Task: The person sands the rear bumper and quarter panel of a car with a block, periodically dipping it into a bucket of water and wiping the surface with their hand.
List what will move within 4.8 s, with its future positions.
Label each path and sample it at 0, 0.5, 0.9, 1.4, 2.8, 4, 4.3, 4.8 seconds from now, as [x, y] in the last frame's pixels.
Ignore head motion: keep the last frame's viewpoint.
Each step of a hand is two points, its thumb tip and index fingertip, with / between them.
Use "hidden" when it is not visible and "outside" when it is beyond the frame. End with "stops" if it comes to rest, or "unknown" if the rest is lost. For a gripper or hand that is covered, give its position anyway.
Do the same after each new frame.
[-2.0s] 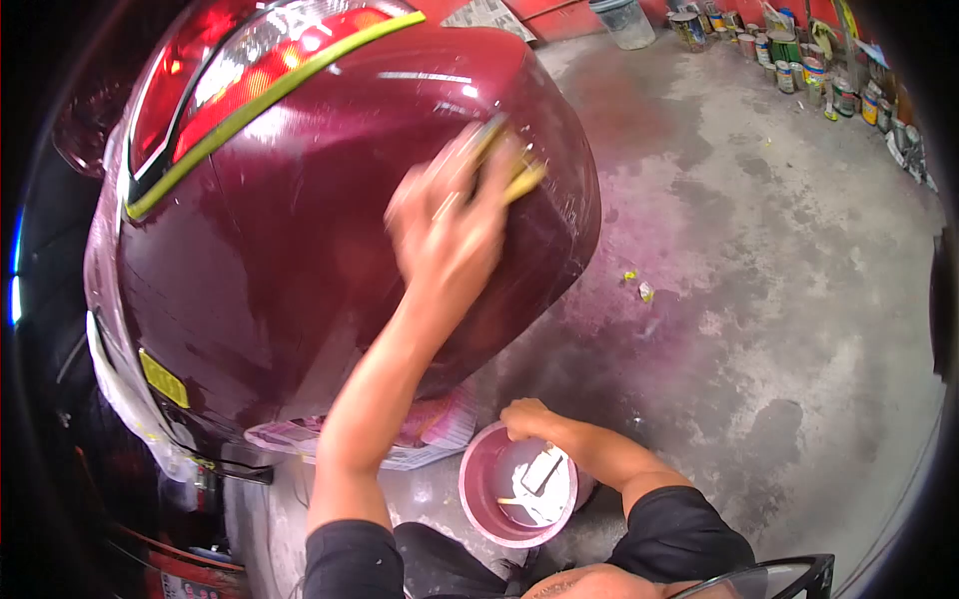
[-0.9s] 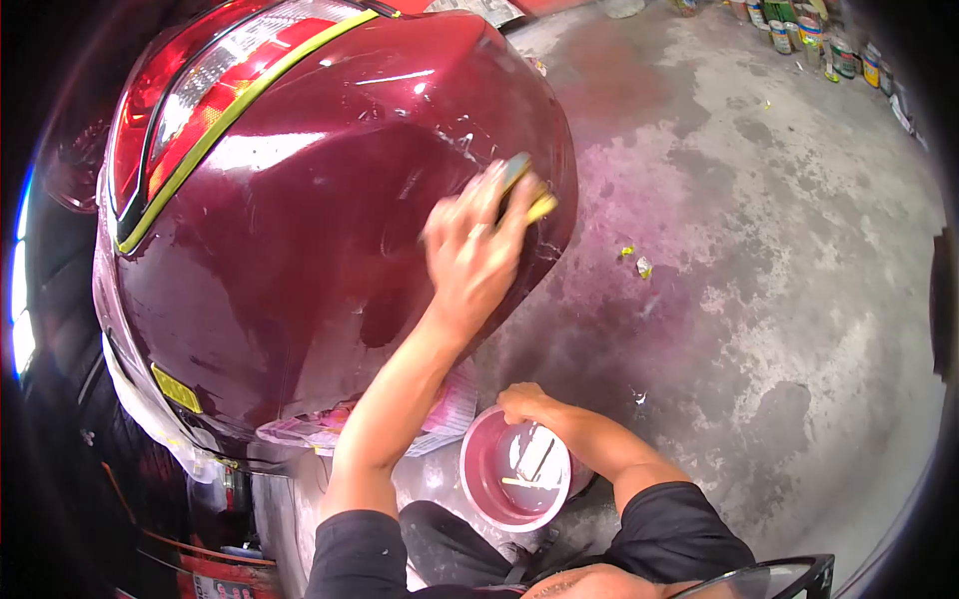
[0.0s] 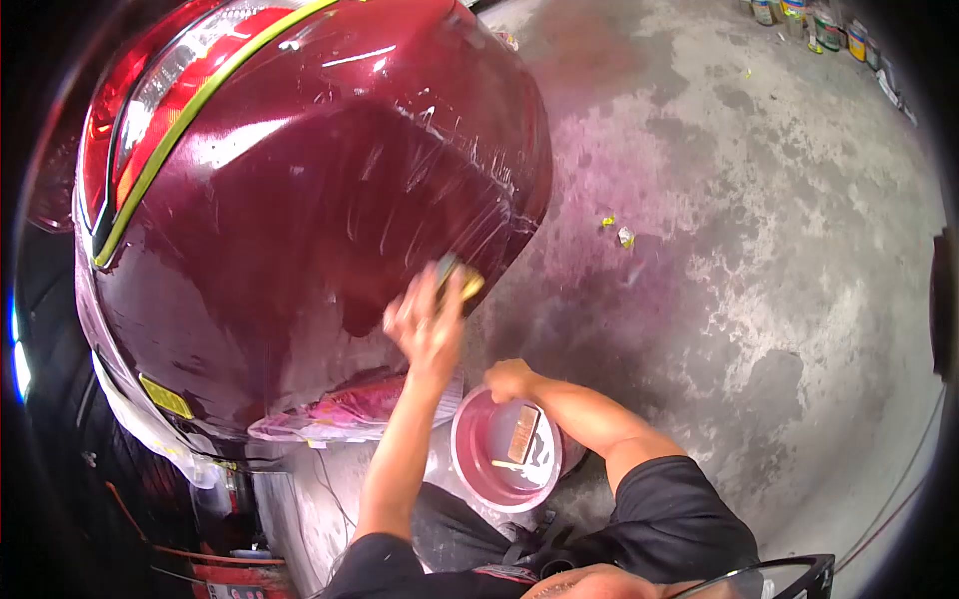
folded grey and yellow sandpaper: [462, 279] [380, 232] [322, 284] [274, 216] [339, 76] [189, 235] [165, 215] [188, 224]
dark rubber sanding block: [448, 280] [363, 238] [308, 289] [260, 224] [317, 78] [185, 244] [163, 226] [187, 239]
left hand: [447, 293]/[458, 268] [365, 250]/[368, 219] [317, 295]/[308, 272] [273, 241]/[258, 206] [322, 117]/[319, 67] [213, 241]/[175, 232] [187, 211]/[154, 203] [212, 229]/[176, 218]

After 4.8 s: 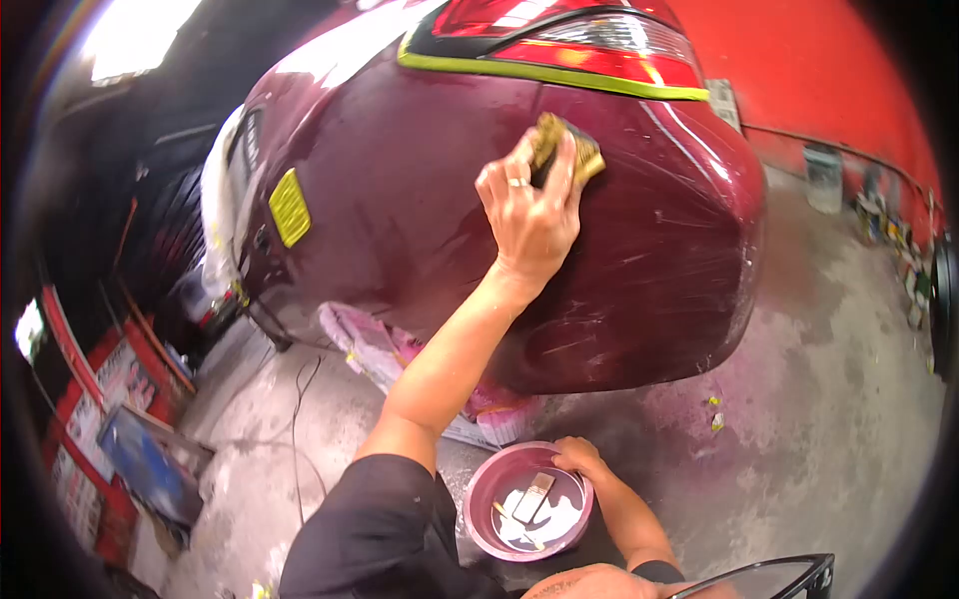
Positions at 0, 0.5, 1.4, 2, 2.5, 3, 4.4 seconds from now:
folded grey and yellow sandpaper: [569, 148] [651, 200] [738, 244] [631, 316] [645, 277] [757, 223] [738, 289]
dark rubber sanding block: [554, 154] [621, 180] [724, 234] [619, 312] [631, 272] [744, 221] [728, 281]
left hand: [576, 173]/[574, 135] [627, 217]/[644, 198] [702, 253]/[743, 236] [615, 317]/[643, 305] [625, 283]/[652, 266] [721, 239]/[755, 220] [713, 295]/[745, 282]

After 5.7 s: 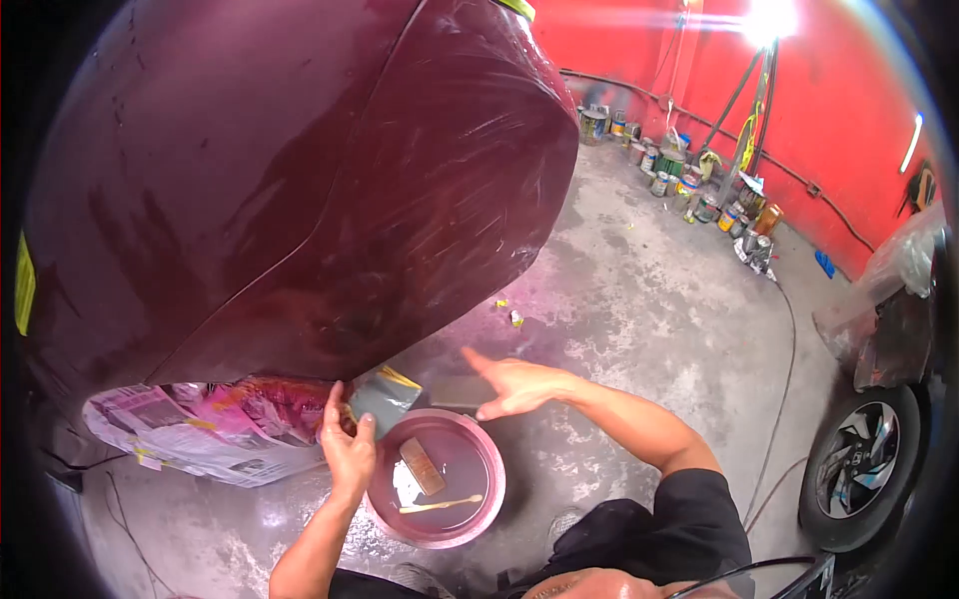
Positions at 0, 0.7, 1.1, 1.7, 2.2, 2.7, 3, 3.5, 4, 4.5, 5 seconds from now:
folded grey and yellow sandpaper: [382, 398] [395, 450] [387, 452] [425, 437] [430, 476] [389, 443] [381, 433] [382, 417] [404, 395] [392, 402] [390, 387]
dark rubber sanding block: hidden [547, 170] [516, 307] [462, 391] [433, 412] [408, 431] [427, 397] [403, 409] [449, 368] [409, 390] [404, 381]
left hand: [366, 413]/[342, 381] [376, 443]/[378, 425] [373, 440]/[376, 426] [406, 427]/[402, 425] [421, 481]/[419, 474] [382, 429]/[385, 422] [366, 425]/[363, 410] [379, 403]/[382, 393] [377, 388]/[382, 379] [390, 385]/[380, 372] [360, 368]/[397, 365]
right hand: [482, 412]/[471, 345] [575, 191]/[566, 160] [527, 322]/[531, 301] [477, 396]/[469, 358] [450, 485]/[451, 472] [407, 440]/[408, 429] [426, 404]/[426, 384] [394, 415]/[410, 398] [453, 358]/[454, 356] [409, 394]/[410, 368] [400, 404]/[404, 366]

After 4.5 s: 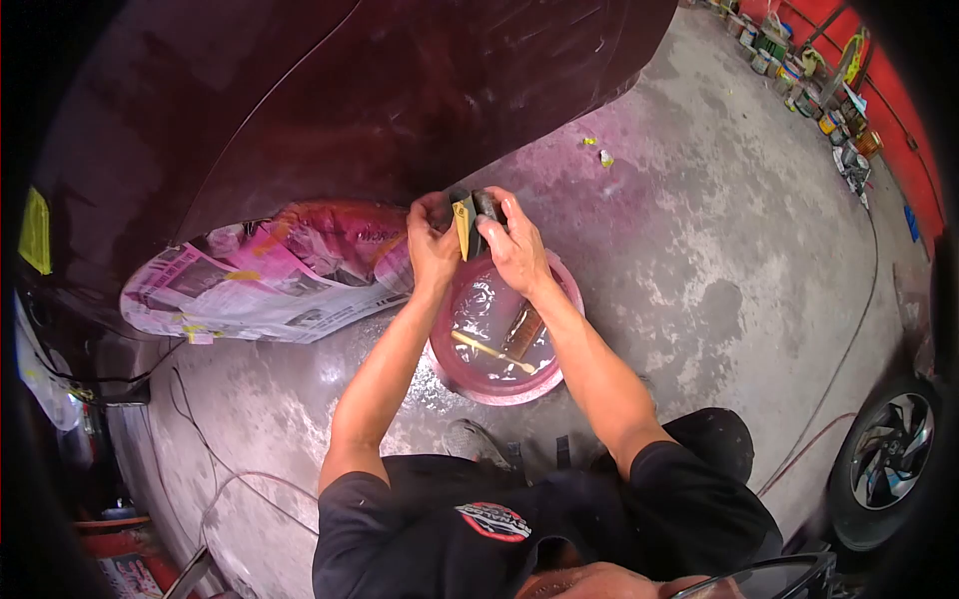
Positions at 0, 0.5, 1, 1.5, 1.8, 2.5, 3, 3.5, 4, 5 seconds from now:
folded grey and yellow sandpaper: [463, 226] [461, 204] [464, 210] [484, 207] [506, 208] [516, 311] [517, 352] [252, 44] [245, 34] [109, 183]
dark rubber sanding block: [484, 211] [479, 197] hidden hidden hidden hidden hidden [252, 25] [239, 18] [103, 172]
left hand: [462, 207]/[451, 193] [425, 182]/[471, 181] [421, 185]/[468, 200] [443, 180]/[477, 188] [489, 193]/[479, 171] [505, 244]/[488, 217] [502, 238]/[497, 242] [509, 240]/[499, 241] [525, 235]/[523, 240] [521, 237]/[518, 242]
right hand: [484, 215]/[487, 185] [473, 223]/[479, 178] [451, 230]/[458, 206] [480, 199]/[479, 194] [507, 188]/[500, 184] [500, 318]/[505, 295] [501, 359]/[496, 336] [306, 42]/[220, 54] [280, 17]/[220, 46] [130, 151]/[101, 185]

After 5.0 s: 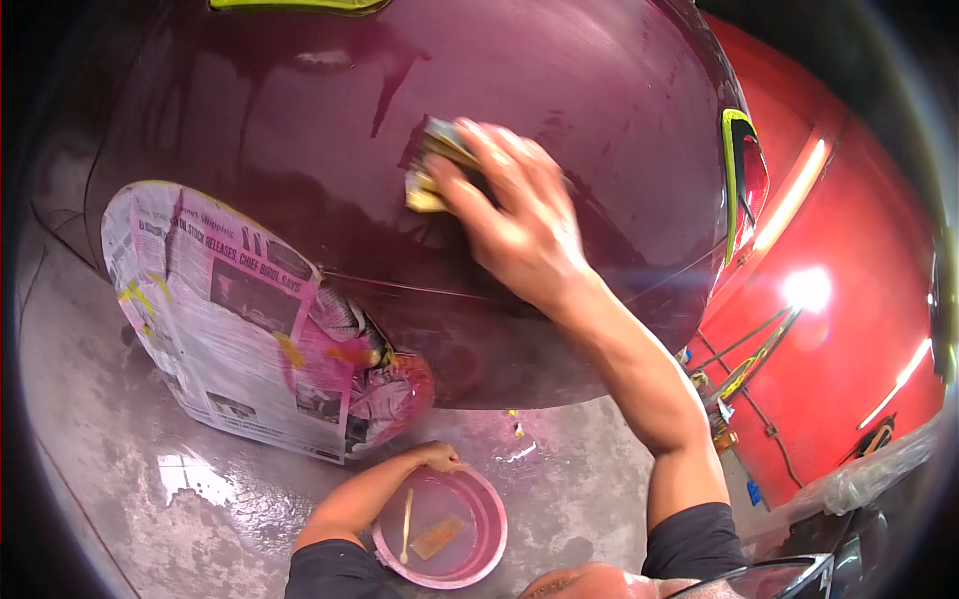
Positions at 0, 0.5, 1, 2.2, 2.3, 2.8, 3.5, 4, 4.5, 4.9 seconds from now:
folded grey and yellow sandpaper: [432, 168] [563, 247] [575, 230] [498, 143] [375, 46] [457, 192] [452, 194] [457, 7] [536, 16] outside
dark rubber sanding block: [448, 156] [578, 243] [588, 224] [520, 127] [393, 33] [474, 179] [468, 191] [477, 4] hidden hidden
right hand: [479, 198]/[443, 163] [578, 263]/[563, 238] [593, 245]/[578, 224] [521, 159]/[501, 128] [402, 65]/[375, 36] [499, 223]/[468, 194] [484, 227]/[464, 191] [480, 39]/[463, 0] [564, 42]/[550, 13] [544, 14]/outside

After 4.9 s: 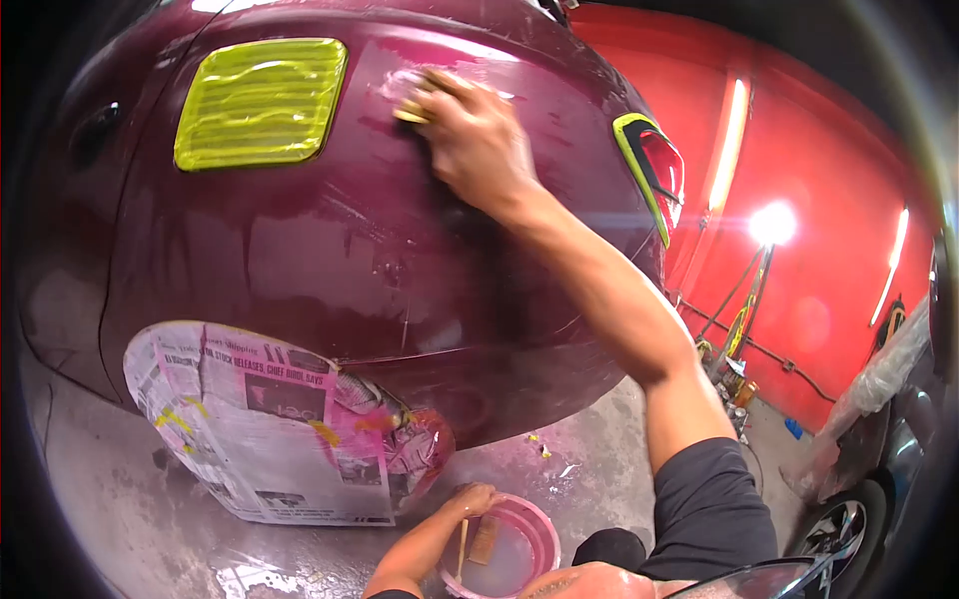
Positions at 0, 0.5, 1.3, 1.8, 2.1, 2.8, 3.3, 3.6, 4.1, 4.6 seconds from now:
folded grey and yellow sandpaper: [415, 100] [598, 412] [501, 532] [505, 546] [551, 283] [530, 95] [430, 60] [534, 96] [442, 88] [582, 186]
left hand: [505, 495]/[491, 495] [549, 430]/[552, 418] [517, 517]/[493, 519] [504, 518]/[507, 536] [565, 293]/[540, 271] [538, 111]/[533, 87] [455, 67]/[418, 47] [545, 116]/[531, 99] [464, 92]/[437, 87] [559, 192]/[575, 154]
right hand: [436, 123]/[420, 99] [610, 401]/[595, 392] [654, 326]/[661, 311] [650, 271]/[660, 249] stops

